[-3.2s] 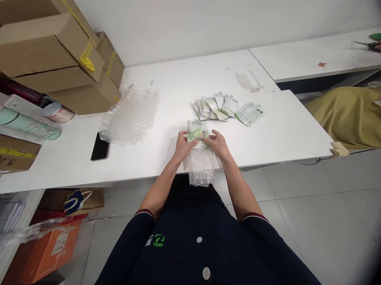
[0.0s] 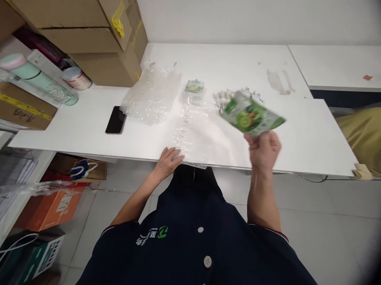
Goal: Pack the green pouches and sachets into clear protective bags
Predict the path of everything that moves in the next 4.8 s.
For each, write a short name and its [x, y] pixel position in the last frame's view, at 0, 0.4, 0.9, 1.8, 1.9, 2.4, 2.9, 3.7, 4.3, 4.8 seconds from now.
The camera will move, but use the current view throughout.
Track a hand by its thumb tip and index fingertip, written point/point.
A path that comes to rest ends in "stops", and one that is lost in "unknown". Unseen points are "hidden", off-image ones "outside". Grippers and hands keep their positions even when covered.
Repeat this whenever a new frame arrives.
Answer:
green spouted pouch: [250, 116] [178, 154] [187, 155] [190, 143] [191, 144] [194, 124] [193, 123] [185, 127] [182, 120] [187, 123]
clear protective bag: [195, 131] [193, 134] [196, 134] [192, 132] [192, 133] [194, 123] [193, 121] [186, 125] [183, 119] [189, 121]
left hand: [180, 161]/[184, 158] [178, 163]/[179, 162] [174, 163]/[176, 163] [188, 152]/[189, 142] [186, 155]/[190, 143] [185, 121]/[188, 118] [186, 123]/[191, 121] [185, 125]/[184, 122] [185, 118]/[181, 115] [190, 122]/[188, 119]
right hand: [265, 132]/[258, 136] [194, 158]/[187, 156] [197, 163]/[191, 157] [196, 136]/[197, 138] [197, 137]/[196, 135] [200, 126]/[199, 128] [198, 123]/[200, 112] [195, 142]/[196, 143] [198, 136]/[198, 133] [201, 129]/[194, 137]

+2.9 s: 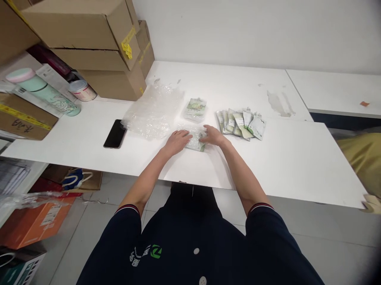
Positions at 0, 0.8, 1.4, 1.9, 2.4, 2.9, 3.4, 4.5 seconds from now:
green spouted pouch: [195, 140] [186, 147] [184, 142] [189, 144] [188, 143] [186, 139] [190, 140] [206, 138]
clear protective bag: [195, 139] [188, 145] [185, 140] [191, 142] [190, 141] [188, 141] [192, 142] [207, 136]
left hand: [188, 140]/[193, 138] [187, 146]/[186, 141] [187, 140]/[184, 136] [192, 145]/[191, 141] [190, 142]/[187, 138] [182, 133]/[181, 132] [188, 134]/[186, 132] unknown
right hand: [200, 141]/[203, 129] [197, 164]/[197, 163] [200, 157]/[200, 153] [204, 152]/[196, 157] [198, 154]/[195, 151] [195, 155]/[196, 155] [201, 151]/[202, 153] [210, 151]/[207, 154]

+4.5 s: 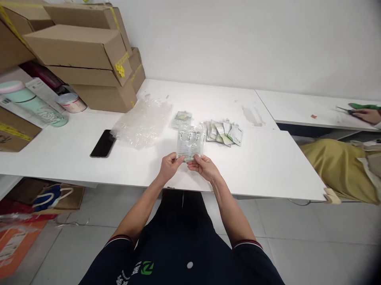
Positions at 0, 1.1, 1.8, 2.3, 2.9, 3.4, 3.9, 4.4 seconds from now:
green spouted pouch: [190, 144] [175, 143] stops
clear protective bag: [191, 142] [175, 142] stops
green spouted pouch: [236, 135] [236, 135] [236, 135] [236, 134] [233, 150] [192, 177] [190, 180] [199, 176]
clear protective bag: hidden [144, 122] [187, 131] [204, 154] [201, 157] [196, 153] [196, 155] [199, 156]
right hand: [194, 155]/[192, 159] [179, 149]/[180, 144] [194, 155]/[190, 151] [231, 140]/[238, 133] [254, 155]/[248, 157] [200, 173]/[204, 178] [201, 175]/[204, 177] [207, 180]/[201, 178]

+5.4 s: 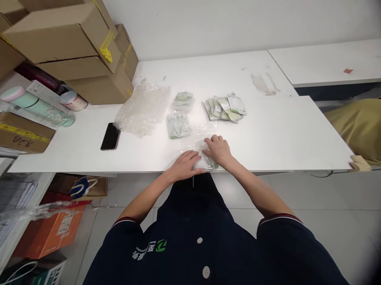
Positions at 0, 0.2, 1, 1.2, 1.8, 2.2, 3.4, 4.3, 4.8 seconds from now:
green spouted pouch: [204, 160] [204, 161] [199, 138] [197, 140] [195, 151] [194, 157] hidden [199, 124] [199, 124]
clear protective bag: [201, 146] [202, 146] [201, 137] [202, 139] [196, 149] [194, 155] hidden [199, 123] [199, 123]
clear protective bag: hidden hidden hidden hidden hidden hidden [145, 106] [207, 141] [208, 141]
left hand: [203, 169]/[202, 156] [197, 173]/[201, 158] [196, 132]/[196, 123] [202, 137]/[197, 129] [199, 144]/[200, 134] [201, 148]/[201, 140] [155, 124]/[148, 120] [221, 166]/[223, 169] [220, 181]/[225, 167]
right hand: [204, 150]/[205, 145] [205, 155]/[202, 153] [208, 137]/[213, 130] [211, 136]/[220, 126] [210, 137]/[211, 132] [201, 144]/[199, 146] unknown

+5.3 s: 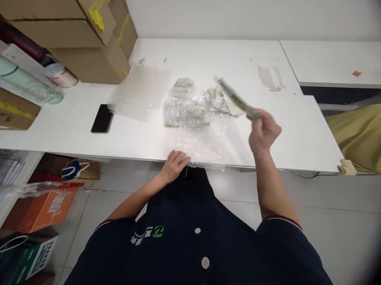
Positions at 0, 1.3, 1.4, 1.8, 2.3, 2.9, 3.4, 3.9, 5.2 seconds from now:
green spouted pouch: [236, 98] [192, 149] [191, 151] [190, 148] [191, 153] [195, 137] [195, 141] [187, 143] [168, 133]
clear protective bag: [204, 136] [203, 133] [201, 133] [198, 144] [198, 139] [201, 137] [204, 147] [187, 141] [168, 132]
left hand: [181, 162]/[189, 160] [183, 157]/[183, 160] [184, 157]/[184, 159] [183, 135]/[182, 138] [185, 162]/[192, 151] [190, 129]/[191, 120] [196, 146]/[194, 138] [187, 157]/[188, 144] [144, 119]/[142, 118]
right hand: [253, 118]/[247, 110] [201, 164]/[196, 157] [204, 162]/[198, 157] [201, 140]/[207, 143] [195, 156]/[196, 148] [206, 135]/[212, 129] [207, 141]/[214, 143] [192, 153]/[194, 154] [185, 136]/[178, 129]

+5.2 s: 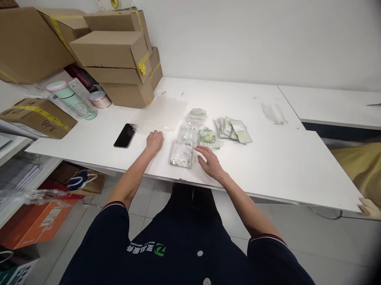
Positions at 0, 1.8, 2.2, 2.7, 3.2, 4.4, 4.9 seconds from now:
silver-backed green sachet: [240, 131] outside [236, 170] [239, 174] [235, 176] [238, 165] [241, 164]
clear protective bag: [162, 116] [257, 152] [244, 157] [242, 159] [244, 157] [242, 154] [239, 161]
left hand: [162, 138]/[160, 136] [229, 140]/[224, 143] [211, 156]/[209, 152] [219, 183]/[221, 184] [222, 184]/[223, 185] [222, 167]/[228, 165] [227, 158]/[231, 157]
right hand: [200, 157]/[193, 149] [314, 163]/[301, 158] [244, 167]/[238, 166] [245, 166]/[240, 168] [241, 192]/[236, 179] [239, 178]/[239, 165] [247, 171]/[245, 173]

